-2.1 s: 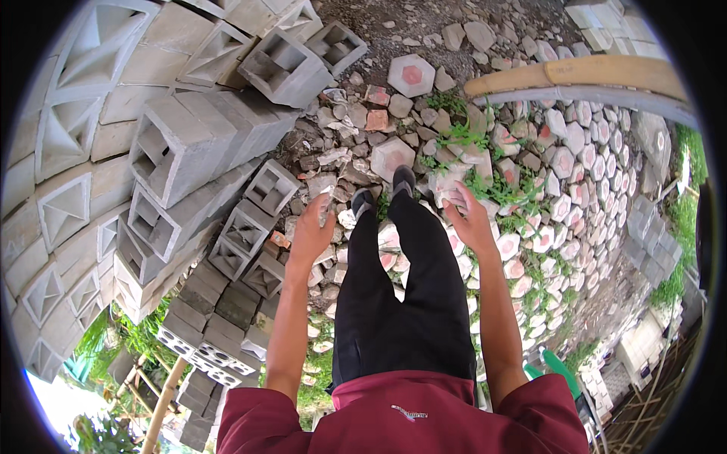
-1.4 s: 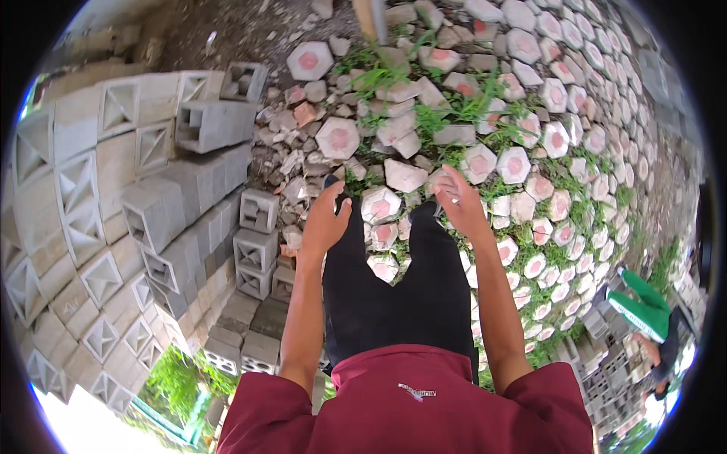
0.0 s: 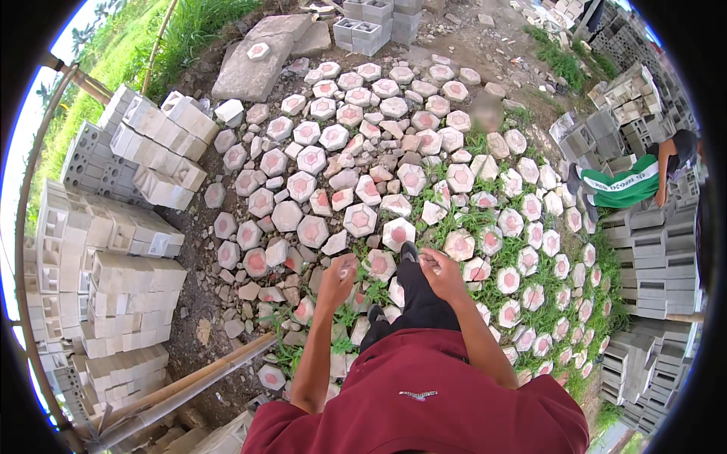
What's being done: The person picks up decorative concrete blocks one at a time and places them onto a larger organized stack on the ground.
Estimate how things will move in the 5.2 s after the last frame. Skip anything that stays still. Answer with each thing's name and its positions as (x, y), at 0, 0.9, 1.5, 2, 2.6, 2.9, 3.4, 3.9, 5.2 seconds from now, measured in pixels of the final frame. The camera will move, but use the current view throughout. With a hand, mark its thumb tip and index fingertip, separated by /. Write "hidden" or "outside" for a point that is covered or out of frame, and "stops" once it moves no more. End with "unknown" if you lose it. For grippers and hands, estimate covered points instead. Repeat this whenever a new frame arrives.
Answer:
left hand: (354, 268)/(352, 257) (354, 119)/(352, 118) (321, 61)/(320, 61) (324, 38)/(324, 40) (321, 17)/(320, 19) (311, 4)/(311, 6) outside outside outside
right hand: (424, 263)/(425, 250) (395, 101)/(395, 98) (376, 53)/(378, 52) (366, 26)/(368, 26) unknown

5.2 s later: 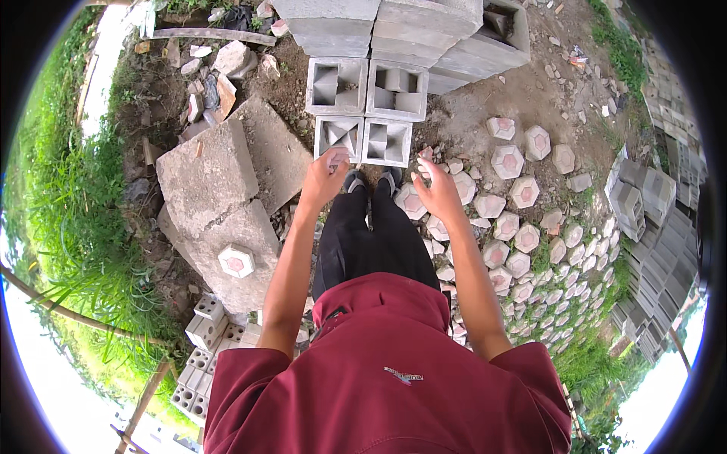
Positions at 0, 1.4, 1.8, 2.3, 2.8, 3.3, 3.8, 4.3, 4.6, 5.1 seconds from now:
gray square decorative concrete block: (396, 90) (398, 96) (415, 143) (430, 199) (452, 303) (479, 365) (479, 406) (477, 410) (479, 419) (479, 429)
left hand: (348, 158)/(347, 148) (388, 114)/(387, 113) (392, 162)/(391, 156) (385, 191)/(388, 171) (466, 236)/(455, 244) (507, 334)/(494, 325) (503, 382)/(496, 376) (490, 398)/(488, 386) (492, 406)/(490, 398) (492, 417)/(490, 411)
right hand: (416, 174)/(420, 161) (420, 95)/(429, 97) (437, 152)/(445, 154) (430, 234)/(441, 223) (439, 339)/(445, 325) (461, 383)/(464, 374) (458, 416)/(453, 409) (459, 418)/(454, 416) (463, 425)/(457, 423) (466, 432)/(460, 432)

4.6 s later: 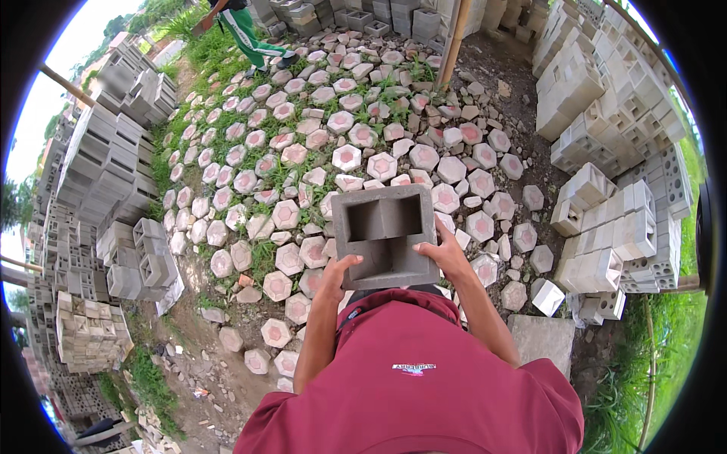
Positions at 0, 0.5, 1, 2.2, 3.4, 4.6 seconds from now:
gray square decorative concrete block: (385, 237) (384, 167) (377, 88) (348, 12) (362, 4) (397, 1)
left hand: (357, 258)/(358, 251) (354, 182)/(357, 183) (351, 94)/(353, 102) (330, 13)/(334, 19) (348, 1)/(349, 8) outside/(386, 4)
right hand: (420, 248)/(426, 214) (414, 177)/(423, 151) (399, 91)/(409, 86) (359, 11)/(369, 13) (367, 1)/(375, 7) outside/(410, 4)

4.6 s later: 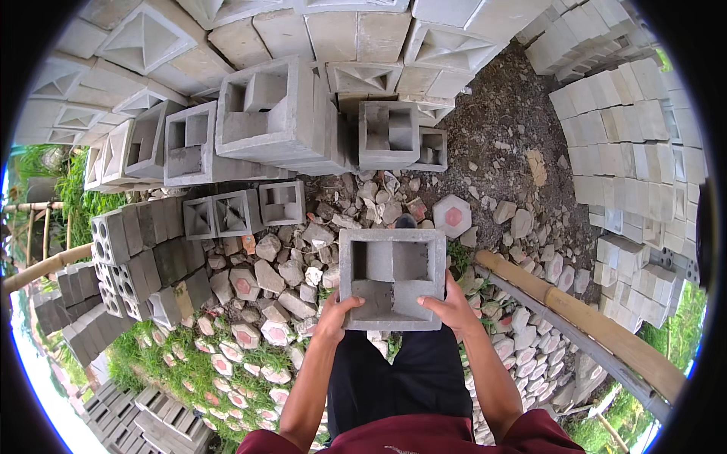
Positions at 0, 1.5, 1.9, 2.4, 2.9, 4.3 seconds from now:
gray square decorative concrete block: (392, 279) (390, 117) (391, 117) (391, 118) (382, 119) (402, 138)
left hand: (360, 299)/(358, 287) (371, 127)/(361, 135) (371, 125)/(358, 131) (368, 123)/(354, 131) (354, 129)/(342, 146) (456, 258)/(451, 251)
right hand: (421, 301)/(434, 259) (412, 121)/(418, 117) (412, 122)/(414, 122) (410, 121)/(415, 120) (407, 135)/(410, 148) (448, 296)/(448, 293)

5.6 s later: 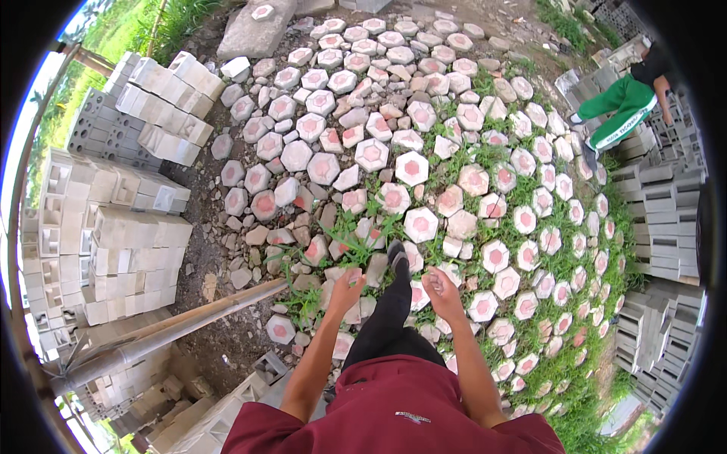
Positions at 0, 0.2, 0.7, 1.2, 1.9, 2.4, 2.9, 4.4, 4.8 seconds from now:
left hand: (364, 277)/(359, 272) (370, 223)/(365, 219) (392, 99)/(387, 98) (377, 19)/(373, 22) outside outside outside outside outside
right hand: (424, 283)/(430, 269) (425, 231)/(431, 219) (436, 97)/(435, 91) (419, 13)/(417, 14) outside outside outside outside outside

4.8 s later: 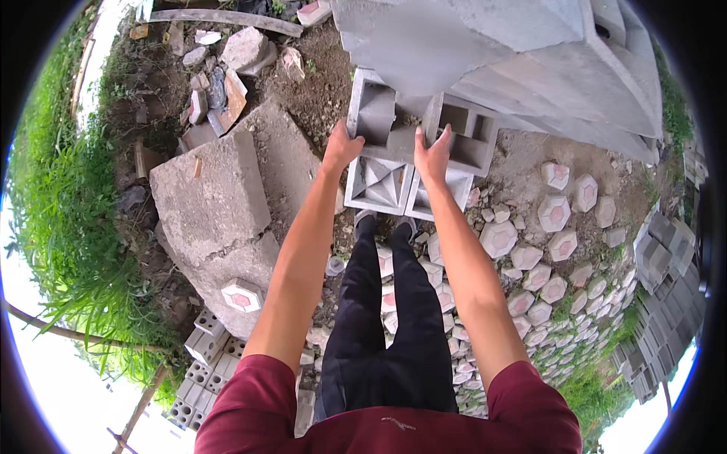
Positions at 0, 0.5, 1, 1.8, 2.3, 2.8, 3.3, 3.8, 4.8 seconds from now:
gray square decorative concrete block: (390, 116) (381, 122) (409, 208) (499, 430) outside outside outside outside outside
left hand: (361, 138)/(347, 119) (351, 144)/(341, 120) (334, 241)/(319, 185) (471, 441)/(494, 377) outside outside outside outside outside
right hand: (417, 131)/(449, 126) (414, 137)/(425, 134) (440, 239)/(448, 218) (474, 453)/(485, 436) outside outside outside outside outside

